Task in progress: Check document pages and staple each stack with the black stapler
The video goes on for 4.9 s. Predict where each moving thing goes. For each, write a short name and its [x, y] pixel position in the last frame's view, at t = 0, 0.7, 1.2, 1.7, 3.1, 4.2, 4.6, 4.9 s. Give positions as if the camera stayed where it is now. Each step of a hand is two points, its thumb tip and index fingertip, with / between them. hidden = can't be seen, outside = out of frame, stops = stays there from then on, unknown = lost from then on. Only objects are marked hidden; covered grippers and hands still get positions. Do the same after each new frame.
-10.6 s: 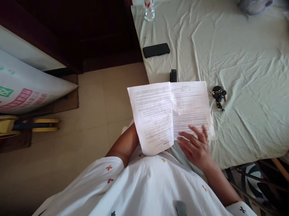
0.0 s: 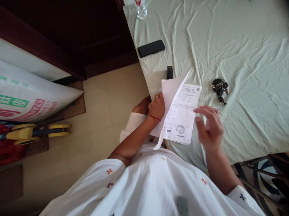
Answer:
stack of white document pages: hidden [176, 113] [180, 107] [179, 116] [195, 120] [186, 122] stops

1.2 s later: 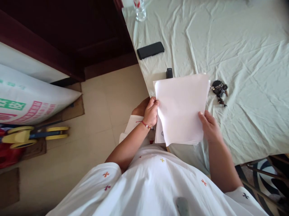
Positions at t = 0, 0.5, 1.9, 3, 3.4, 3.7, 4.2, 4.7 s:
stack of white document pages: [181, 110] [180, 119] [196, 122] [187, 124] stops
left hand: [161, 100]/[158, 102] [166, 106]/[167, 104] [174, 128]/[177, 118] [172, 121]/[173, 112] stops
right hand: [198, 112]/[194, 111] [194, 126]/[189, 122] [216, 110]/[212, 106] [210, 110]/[210, 110] [210, 112]/[212, 117] [210, 110]/[212, 115] [212, 108]/[210, 107] [201, 103]/[199, 95]

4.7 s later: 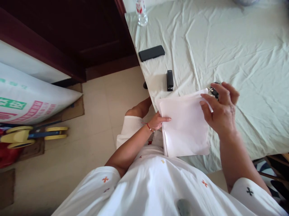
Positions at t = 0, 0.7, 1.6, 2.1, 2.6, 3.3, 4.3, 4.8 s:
stack of white document pages: [186, 124] [185, 126] [188, 128] [188, 128] [189, 128] [190, 129] [185, 123] [200, 95]
left hand: [172, 120]/[172, 113] [173, 120]/[174, 113] [175, 123]/[175, 119] [176, 122]/[174, 119] [176, 120]/[176, 117] [173, 115]/[176, 117] [165, 107]/[173, 107] [177, 110]/[173, 111]
right hand: [200, 102]/[198, 95] [195, 101]/[193, 105] [173, 108]/[164, 102] [169, 104]/[168, 106] [167, 102]/[165, 104] [168, 101]/[172, 104] [204, 110]/[201, 100] [211, 110]/[211, 108]

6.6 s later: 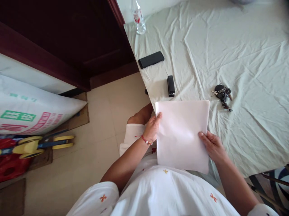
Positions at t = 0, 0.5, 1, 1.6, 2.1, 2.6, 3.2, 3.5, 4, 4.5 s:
stack of white document pages: [182, 135] [185, 136] [186, 139] [189, 140] [184, 139] [187, 136] [193, 122] [193, 120] [194, 121] [195, 125]
left hand: [163, 112]/[165, 117] [165, 115]/[166, 124] [170, 117]/[168, 129] [172, 115]/[176, 124] [173, 106]/[170, 98] [170, 104]/[172, 106] [167, 97]/[168, 99] [167, 94]/[168, 97] [163, 95]/[176, 90] [166, 95]/[173, 88]
right hand: [198, 133]/[192, 134] [209, 117]/[205, 121] [201, 110]/[194, 103] [176, 103]/[175, 107] [175, 103]/[178, 108] [178, 103]/[180, 107] [178, 92]/[180, 96] [178, 91]/[179, 95] [179, 91]/[181, 94] [180, 95]/[182, 99]

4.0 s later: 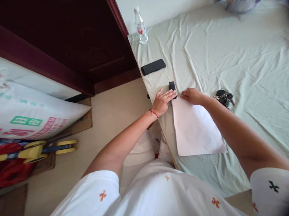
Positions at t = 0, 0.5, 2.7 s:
stack of white document pages: [197, 125] [198, 129] [192, 129]
left hand: [165, 100]/[177, 95] [168, 100]/[174, 93] [168, 111]/[163, 119]
right hand: [181, 96]/[182, 99] [182, 99]/[184, 103] [207, 116]/[206, 122]

